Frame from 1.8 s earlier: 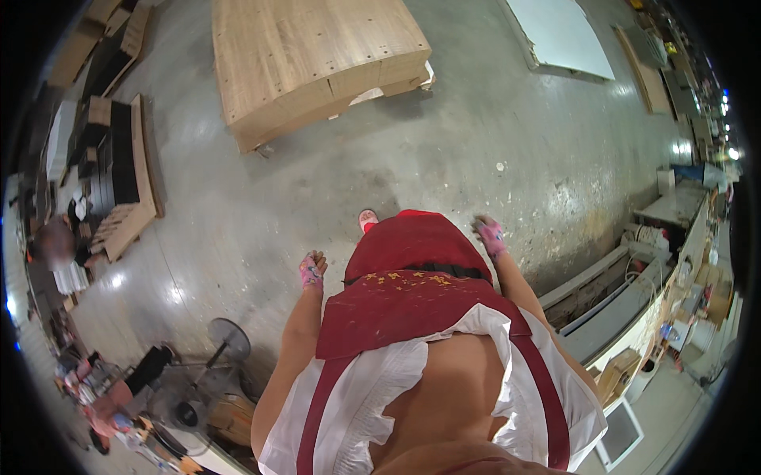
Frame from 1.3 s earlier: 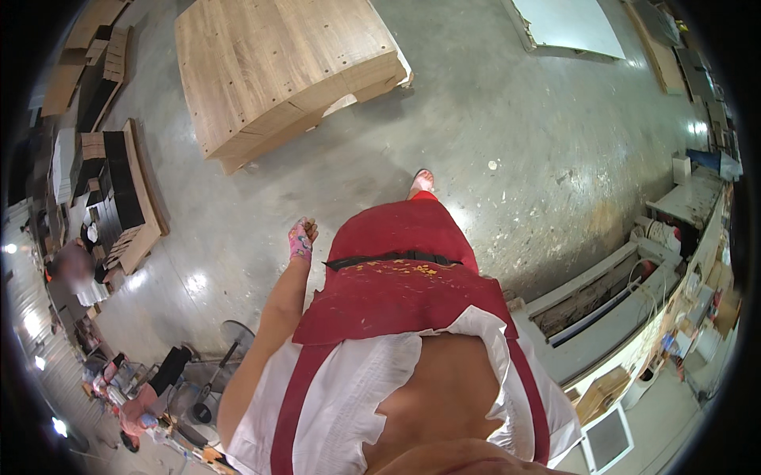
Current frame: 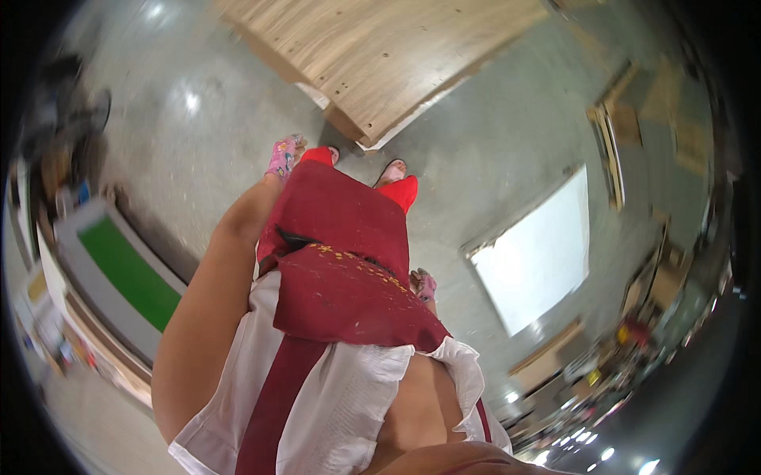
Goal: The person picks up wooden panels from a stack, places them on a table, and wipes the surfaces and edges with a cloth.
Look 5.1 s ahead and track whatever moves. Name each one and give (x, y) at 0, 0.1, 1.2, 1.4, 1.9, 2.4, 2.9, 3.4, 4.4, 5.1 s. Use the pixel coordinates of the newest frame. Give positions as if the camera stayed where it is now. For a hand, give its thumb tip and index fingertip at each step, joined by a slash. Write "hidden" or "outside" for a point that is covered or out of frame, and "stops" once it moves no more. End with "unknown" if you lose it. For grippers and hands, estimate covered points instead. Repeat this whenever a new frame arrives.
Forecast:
bundle of long oak-look panels: (446, 53) (446, 53) (446, 53) (446, 53) (441, 53) (437, 58) (442, 63) (440, 63) (444, 64) (442, 83)
left hand: (300, 138)/(304, 139) (297, 146)/(301, 146) (374, 154)/(383, 152) (372, 145)/(384, 140) (376, 134)/(385, 128) (377, 139)/(382, 133) (378, 139)/(385, 134) (380, 142)/(383, 136) (377, 138)/(379, 140) (400, 151)/(387, 153)
right hand: (420, 269)/(417, 266) (435, 256)/(431, 253) (370, 128)/(356, 122) (362, 124)/(346, 121) (363, 122)/(349, 117) (363, 126)/(349, 120) (346, 93)/(338, 83) (350, 94)/(341, 85) unknown

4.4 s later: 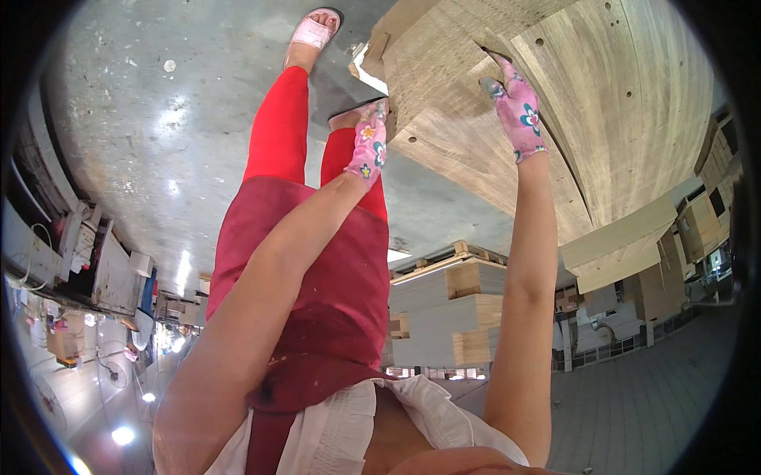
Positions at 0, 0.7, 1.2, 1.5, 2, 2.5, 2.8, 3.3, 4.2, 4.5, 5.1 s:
bundle of long oak-look panels: (505, 170) (493, 186) (496, 199) (467, 168) (457, 165) (445, 160) (434, 152) (457, 172) (413, 176) (364, 216) (357, 180)
left hand: (395, 114)/(389, 108) (379, 163)/(369, 129) (392, 97)/(376, 65) (419, 79)/(404, 57) (308, 21)/(301, 13) outside (340, 50)/outside (382, 74)/(396, 42) (354, 140)/(360, 81) (294, 255)/(265, 180) (244, 299)/(191, 245)

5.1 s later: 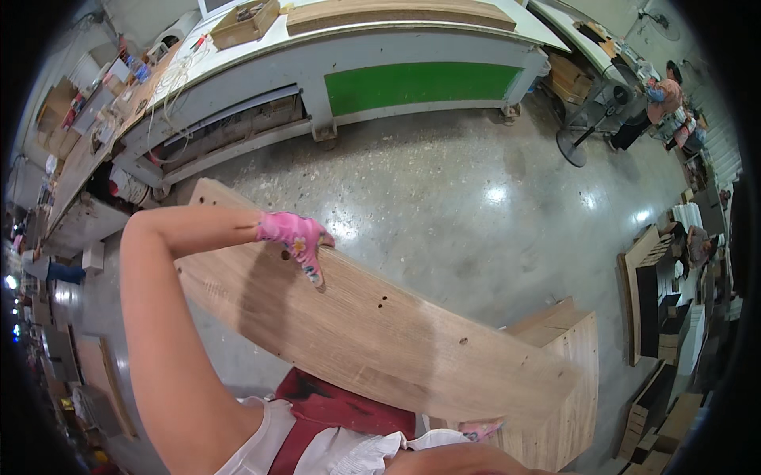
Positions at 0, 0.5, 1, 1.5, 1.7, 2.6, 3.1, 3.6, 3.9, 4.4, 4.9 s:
bundle of long oak-look panels: (386, 335) (406, 257) (419, 130) (423, 54) (425, 42) (401, 26) (384, 34) (374, 37) (398, 31) (391, 34) (394, 28)
left hand: (318, 280)/(326, 248) (314, 209)/(309, 178) (338, 92)/(318, 89) (341, 40)/(330, 41) (347, 28)/(337, 26) (347, 12)/(340, 15) (343, 17)/(340, 15) (260, 52)/(259, 57) (263, 45)/(261, 54) (260, 44)/(258, 59) (268, 38)/(266, 52)
right hand: (502, 414)/(495, 396) (550, 306)/(535, 294) (545, 163)/(530, 165) (528, 71)/(516, 80) (518, 62)/(509, 68) (496, 33)/(490, 42) (489, 34)/(484, 45) (486, 42)/(483, 51) (482, 32)/(477, 43) (469, 30)/(468, 42) (517, 41)/(523, 46)

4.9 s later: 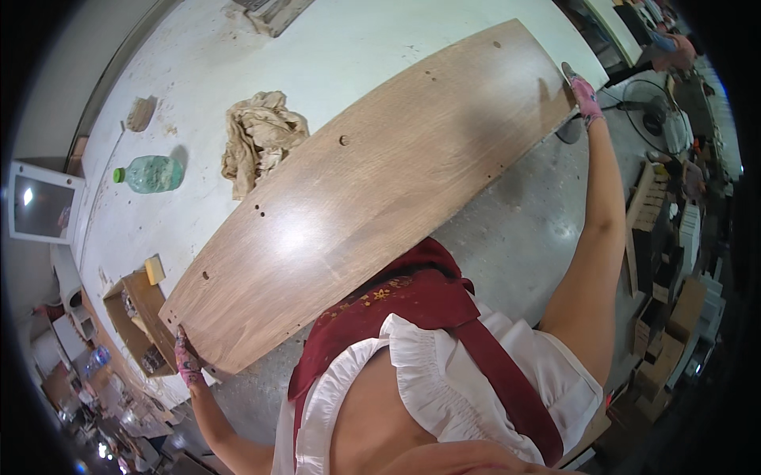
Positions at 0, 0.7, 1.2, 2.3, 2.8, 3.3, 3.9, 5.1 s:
bundle of long oak-look panels: (345, 199) (363, 186) (367, 176) (390, 170) (489, 175) (489, 175) (489, 175) hidden
left hand: (178, 327)/(187, 319) (175, 332)/(183, 329) (168, 265)/(162, 231) (385, 101)/(366, 98) (415, 144)/(426, 108) (442, 217)/(468, 196) (493, 220)/(496, 194) (536, 377)/(531, 372)
right hand: (570, 81)/(572, 78) (548, 84)/(548, 75) (542, 145)/(538, 149) (454, 172)/(479, 165) (480, 178)/(482, 163) (457, 283)/(459, 269) (509, 331)/(509, 322) (391, 373)/(391, 372)

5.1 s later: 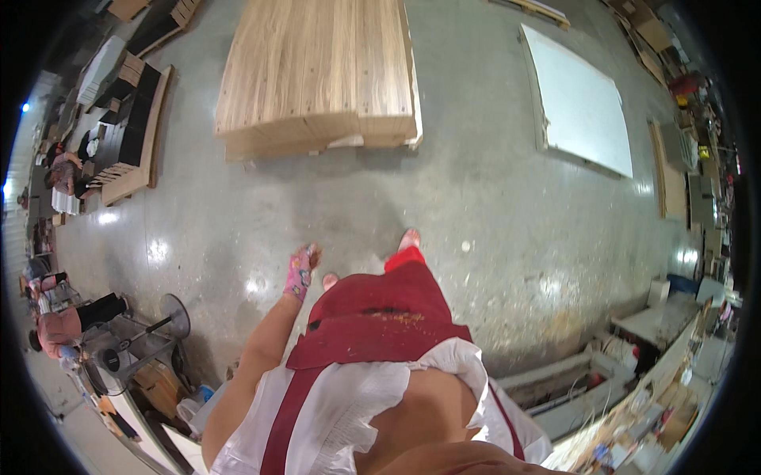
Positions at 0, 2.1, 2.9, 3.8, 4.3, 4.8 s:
bundle of long oak-look panels: (384, 45) (384, 45) (400, 64) (397, 67) (392, 71) (386, 76)
left hand: (314, 244)/(318, 242) (416, 142)/(417, 142) (388, 111)/(382, 121) stops
right hand: (451, 334)/(448, 337) (473, 109)/(474, 114) (409, 96)/(412, 102) (418, 96)/(421, 102) (413, 97)/(419, 104) (422, 103)/(424, 107)

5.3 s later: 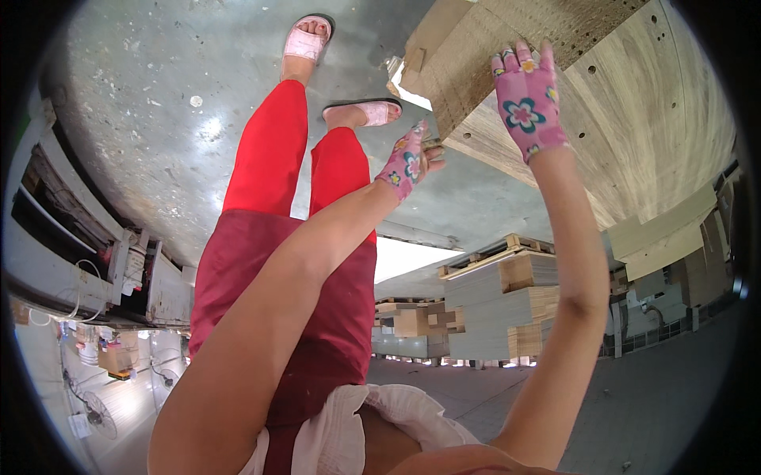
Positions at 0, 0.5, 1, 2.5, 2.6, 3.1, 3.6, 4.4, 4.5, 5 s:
bundle of long oak-look panels: (547, 154) (545, 154) (543, 151) (507, 136) (497, 135) (500, 135) (509, 161) (483, 205) (468, 234) (353, 440)
left hand: (421, 123)/(429, 131) (438, 120)/(444, 124) (437, 123)/(440, 126) (287, 101)/(285, 91) (264, 100)/(260, 86) (467, 70)/(486, 37) (413, 47)/(417, 12) (331, 68)/(336, 30) (269, 96)/(270, 54) (116, 345)/(94, 301)
right hand: (508, 79)/(502, 58) (493, 88)/(489, 65) (487, 91)/(488, 68) (529, 199)/(521, 192) (545, 195)/(531, 181) (554, 199)/(548, 184) (531, 199)/(525, 182) (503, 213)/(495, 190) (482, 223)/(473, 198) (444, 302)/(425, 263)

